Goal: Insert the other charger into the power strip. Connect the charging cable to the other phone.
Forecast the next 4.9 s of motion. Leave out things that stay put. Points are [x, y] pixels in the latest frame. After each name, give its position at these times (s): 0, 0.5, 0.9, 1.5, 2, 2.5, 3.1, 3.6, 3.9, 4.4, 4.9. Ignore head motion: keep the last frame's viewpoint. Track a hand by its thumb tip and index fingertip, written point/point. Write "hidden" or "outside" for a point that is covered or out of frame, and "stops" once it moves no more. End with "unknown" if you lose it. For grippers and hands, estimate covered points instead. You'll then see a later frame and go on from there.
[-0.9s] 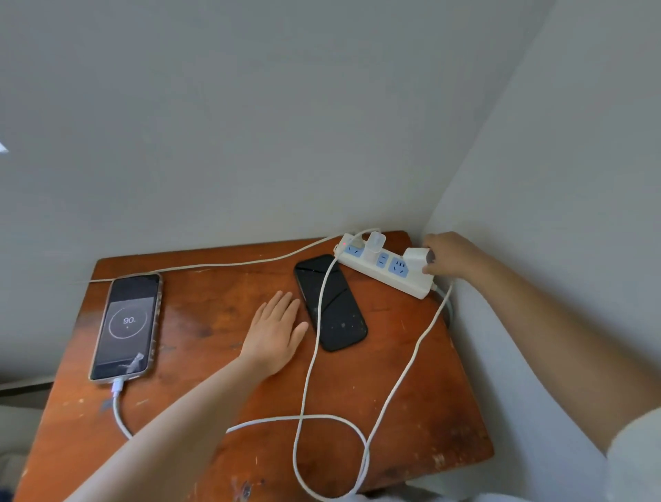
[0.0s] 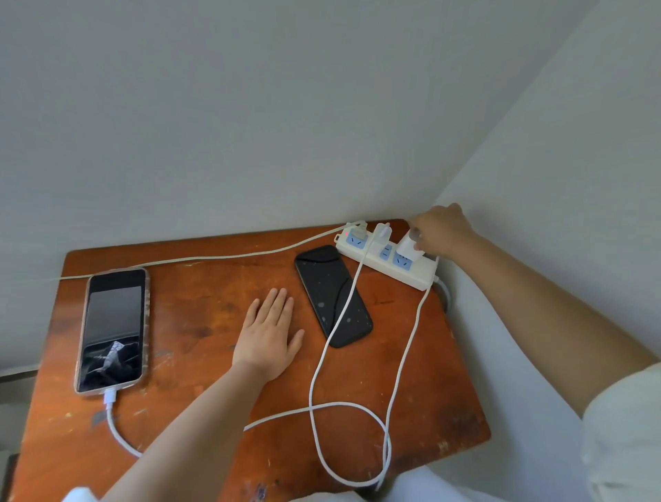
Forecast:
white charging cable: [397, 385] [397, 385] [397, 385] [397, 385] [397, 385] [397, 385] outside outside outside outside outside
left hand: [306, 321]/[292, 286] [305, 321]/[291, 286] [305, 319]/[291, 284] [305, 319]/[292, 284] [305, 319]/[291, 284] [302, 322]/[293, 292] outside outside outside outside outside
right hand: [421, 235]/[419, 236] [416, 240]/[413, 233] [411, 255]/[409, 237] [414, 260]/[414, 236] [409, 261]/[408, 235] [416, 420]/[415, 416] outside outside outside outside outside

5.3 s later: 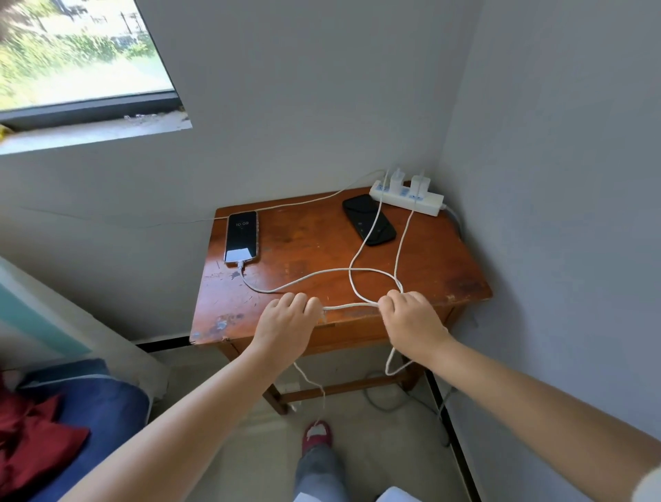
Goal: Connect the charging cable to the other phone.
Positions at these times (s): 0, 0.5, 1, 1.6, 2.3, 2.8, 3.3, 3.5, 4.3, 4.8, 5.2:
white charging cable: [389, 370] [374, 369] [382, 392] [392, 367] [410, 331] [418, 333] [418, 338] [410, 329] [410, 314] [411, 316] [416, 228]
black phone in black case: [369, 219] [369, 219] [369, 219] [369, 219] [369, 219] [367, 221] [338, 223] [327, 222] [322, 226] stops
left hand: [295, 346]/[305, 325] [311, 346]/[325, 323] [304, 341]/[315, 318] [315, 307]/[324, 296] [352, 234]/[362, 217] [360, 226]/[388, 212] [339, 237]/[364, 214] [329, 232]/[348, 202] [327, 236]/[339, 202] [331, 237]/[341, 201] [329, 245]/[336, 208]
right hand: [389, 293]/[394, 317] [377, 309]/[372, 317] [404, 312]/[407, 324] [426, 311]/[422, 300] [400, 239]/[389, 244] [404, 222]/[397, 229] [379, 251]/[380, 243] [360, 238]/[361, 231] [352, 233]/[354, 232] [358, 233]/[357, 231] [358, 214]/[358, 231]

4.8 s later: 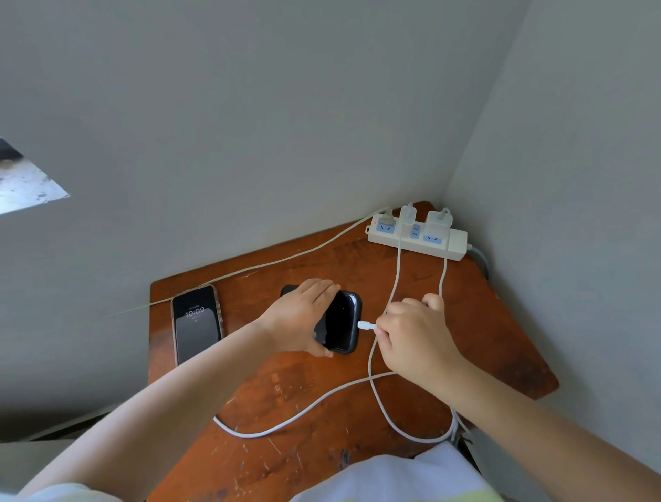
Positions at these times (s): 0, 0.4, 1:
white charging cable: [456, 420] [442, 289] [441, 291]
left hand: [340, 345]/[343, 277] [340, 359]/[337, 289] [340, 347]/[340, 280]
right hand: [382, 339]/[384, 343] [386, 325]/[385, 342] [383, 329]/[379, 346]

